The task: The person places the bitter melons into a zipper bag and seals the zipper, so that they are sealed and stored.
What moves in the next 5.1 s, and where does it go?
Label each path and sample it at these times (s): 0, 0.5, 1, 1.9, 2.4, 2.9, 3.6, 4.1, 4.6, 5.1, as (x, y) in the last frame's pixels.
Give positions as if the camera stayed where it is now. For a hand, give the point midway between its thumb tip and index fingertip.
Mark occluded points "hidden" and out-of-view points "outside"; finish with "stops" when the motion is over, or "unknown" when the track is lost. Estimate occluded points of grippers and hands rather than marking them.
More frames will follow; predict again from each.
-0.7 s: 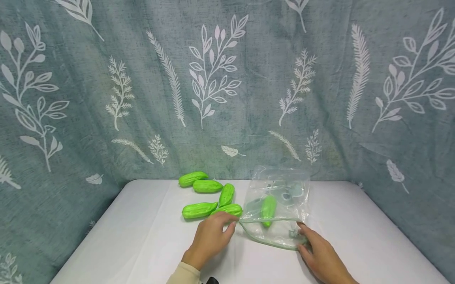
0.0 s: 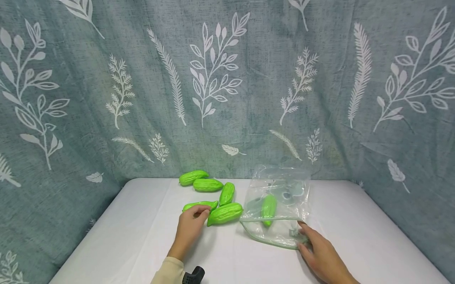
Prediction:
green bitter melon: (225, 214) (225, 214) (227, 214) (228, 216) (223, 216) (225, 215) (227, 213) (230, 211) (234, 215) (237, 216)
left hand: (215, 206) (221, 209) (224, 211) (225, 215) (221, 215) (222, 214) (225, 210) (229, 213) (232, 215) (234, 217)

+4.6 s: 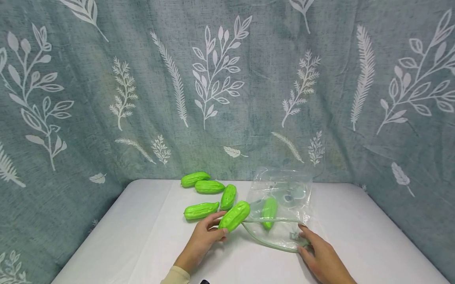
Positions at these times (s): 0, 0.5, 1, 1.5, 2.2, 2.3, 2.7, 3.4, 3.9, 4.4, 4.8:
green bitter melon: (235, 217) (238, 219) (242, 222) (246, 225) (255, 232) (256, 233) (258, 236) (261, 239) (262, 239) (266, 241) (269, 242)
left hand: (233, 217) (236, 219) (239, 222) (243, 225) (252, 231) (253, 231) (256, 234) (259, 240) (260, 240) (263, 243) (267, 246)

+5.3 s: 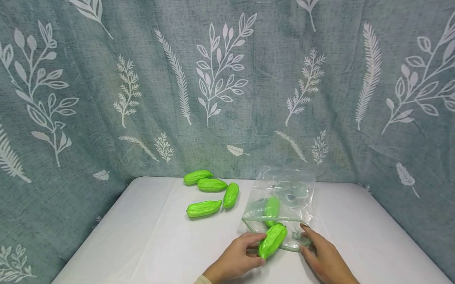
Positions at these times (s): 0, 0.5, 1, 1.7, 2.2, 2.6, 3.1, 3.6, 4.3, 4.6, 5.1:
green bitter melon: (273, 241) (275, 240) (279, 239) (279, 235) (280, 233) (281, 231) (281, 229) (281, 227) stops
left hand: (271, 244) (274, 244) (279, 243) (281, 239) (283, 238) (286, 239) (291, 252) (291, 259) (293, 255) stops

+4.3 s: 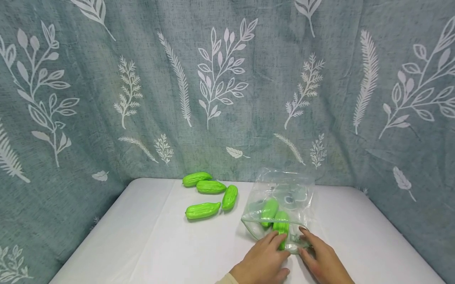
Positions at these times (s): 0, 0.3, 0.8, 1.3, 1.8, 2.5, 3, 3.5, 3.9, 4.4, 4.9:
green bitter melon: (281, 227) (281, 228) (281, 227) (281, 226) (281, 223) (280, 220) (279, 218) (278, 217) (278, 216) (278, 210) (278, 210)
left hand: (292, 257) (290, 258) (290, 257) (292, 256) (292, 253) (290, 249) (288, 246) (293, 257) (292, 256) (291, 248) (287, 244)

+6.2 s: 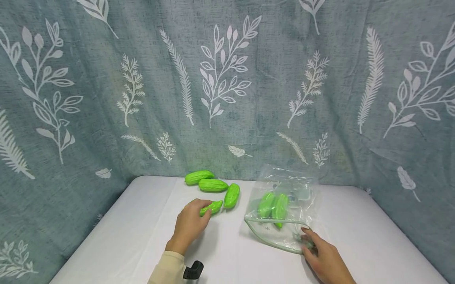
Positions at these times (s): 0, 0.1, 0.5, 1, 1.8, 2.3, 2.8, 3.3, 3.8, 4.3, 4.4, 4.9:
green bitter melon: (208, 208) (208, 208) (205, 209) (205, 209) (206, 209) (205, 209) (206, 210) (208, 208) (213, 211) (218, 214) (218, 213) (223, 215)
left hand: (217, 204) (214, 203) (206, 202) (204, 203) (207, 205) (206, 207) (207, 207) (209, 207) (215, 209) (219, 210) (220, 209) (224, 208)

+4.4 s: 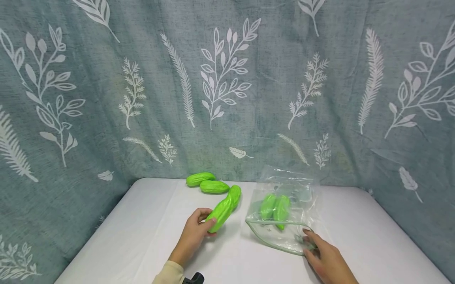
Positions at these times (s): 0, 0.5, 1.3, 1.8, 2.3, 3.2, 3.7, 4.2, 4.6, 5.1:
green bitter melon: (220, 215) (224, 216) (227, 217) (229, 217) (232, 218) (245, 225) (252, 235) (256, 239) (263, 248) (264, 244)
left hand: (221, 211) (226, 209) (229, 212) (231, 213) (232, 212) (245, 225) (251, 234) (256, 238) (261, 246) (265, 241)

